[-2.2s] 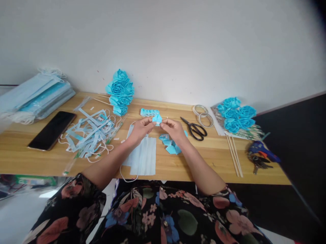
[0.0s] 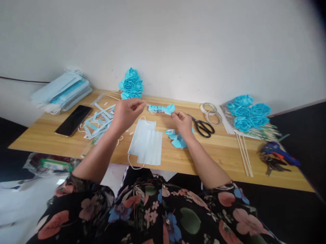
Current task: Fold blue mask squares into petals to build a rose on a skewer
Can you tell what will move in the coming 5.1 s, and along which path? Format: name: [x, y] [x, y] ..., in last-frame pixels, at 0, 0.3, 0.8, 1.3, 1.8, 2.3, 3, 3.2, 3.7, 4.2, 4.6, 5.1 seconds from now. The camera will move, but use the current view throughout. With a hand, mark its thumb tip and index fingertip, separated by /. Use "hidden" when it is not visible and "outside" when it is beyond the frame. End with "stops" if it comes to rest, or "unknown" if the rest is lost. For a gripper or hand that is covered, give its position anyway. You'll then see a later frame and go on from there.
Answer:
folded blue mask petal: [170, 109] [172, 108] [184, 97] [186, 105] [186, 109] [186, 113] [175, 120] stops
strip of joined blue petals: [157, 109] [157, 109] [157, 109] [157, 109] [158, 110] [160, 115] [159, 126] [159, 126] [160, 126] stops
left hand: [142, 105]/[144, 108] [129, 133]/[128, 137] [119, 120]/[117, 123] [152, 108]/[152, 105] [163, 108]/[160, 108] [168, 108]/[163, 108] [168, 119]/[166, 118] [168, 119]/[167, 118] [169, 118]/[168, 119] [170, 118]/[170, 119] [172, 119]/[168, 119] [171, 117]/[166, 118]
right hand: [172, 115]/[171, 117] [174, 112]/[173, 114] [185, 103]/[184, 106] [188, 109]/[187, 113] [188, 112]/[186, 116] [190, 117]/[187, 120] [178, 123]/[178, 126] [177, 123]/[177, 126] [175, 123]/[176, 127] [175, 124]/[176, 127] [175, 124]/[176, 128] [174, 122]/[170, 116]

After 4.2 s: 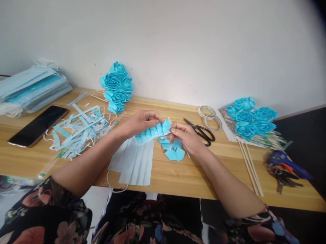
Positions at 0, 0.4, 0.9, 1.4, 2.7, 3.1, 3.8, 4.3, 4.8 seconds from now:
folded blue mask petal: [167, 126] [166, 127] [166, 124] [171, 127] [172, 126] [164, 116] hidden hidden hidden
strip of joined blue petals: [151, 134] [151, 134] [153, 132] [158, 136] [159, 135] [153, 124] [145, 113] stops
wooden skewer: [188, 155] [188, 155] [188, 155] [188, 155] [188, 155] [188, 155] [188, 155] [188, 155] [179, 139]
left hand: [162, 123]/[162, 124] [164, 124]/[160, 124] [163, 121]/[158, 123] [168, 122]/[166, 122] [166, 126]/[162, 127] [157, 115]/[153, 118] [205, 225]/[224, 212] unknown
right hand: [169, 130]/[171, 135] [168, 130]/[170, 135] [168, 128]/[163, 120] [167, 133]/[164, 120] [168, 131]/[167, 119] [173, 126]/[169, 114] [188, 114]/[180, 121] [187, 114]/[183, 124] [176, 130]/[174, 126]

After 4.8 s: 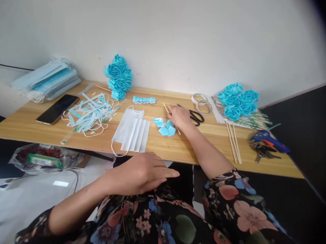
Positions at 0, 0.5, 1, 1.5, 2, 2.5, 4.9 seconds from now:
folded blue mask petal: [178, 120] [178, 120] [173, 113] [166, 106] [167, 105] [169, 104] [166, 106]
wooden skewer: [172, 119] [181, 111] [185, 113] [170, 119] stops
right hand: [170, 113]/[169, 110] [179, 106]/[176, 101] [185, 108]/[182, 102] [170, 102]/[166, 98] [168, 107]/[166, 98] [170, 104]/[168, 97] [169, 106]/[165, 102]

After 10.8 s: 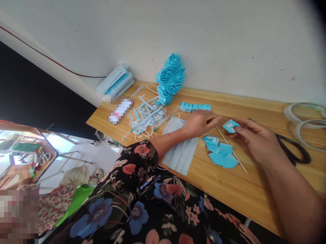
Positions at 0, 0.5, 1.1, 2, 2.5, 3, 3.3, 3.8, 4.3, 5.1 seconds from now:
folded blue mask petal: [231, 126] [231, 126] [231, 126] [223, 129] [228, 131] [227, 123] [229, 123] [225, 125] [225, 128] [230, 127]
left hand: [223, 117]/[210, 126] [224, 118]/[210, 126] [222, 117]/[209, 126] [223, 123]/[217, 126] [228, 126]/[221, 129] [222, 119]/[218, 123] [223, 121]/[218, 125] [224, 124]/[219, 126] [226, 124]/[221, 126] [229, 127]/[225, 129]
right hand: [232, 128]/[230, 118] [232, 127]/[230, 119] [232, 127]/[230, 120] [227, 130]/[228, 121] [232, 127]/[233, 117] [234, 127]/[229, 117] [233, 128]/[233, 116] [233, 128]/[231, 117] [228, 131]/[227, 119] [229, 129]/[227, 135]

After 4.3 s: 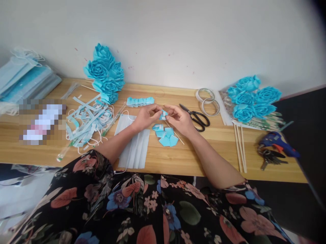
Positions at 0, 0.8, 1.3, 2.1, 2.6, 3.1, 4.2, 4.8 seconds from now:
right hand: [166, 117]/[163, 107] [166, 115]/[166, 120] [167, 116]/[167, 120] [165, 118]/[164, 108] [165, 119]/[162, 109] [169, 112]/[170, 102] [168, 113]/[168, 103] [167, 114]/[167, 102]

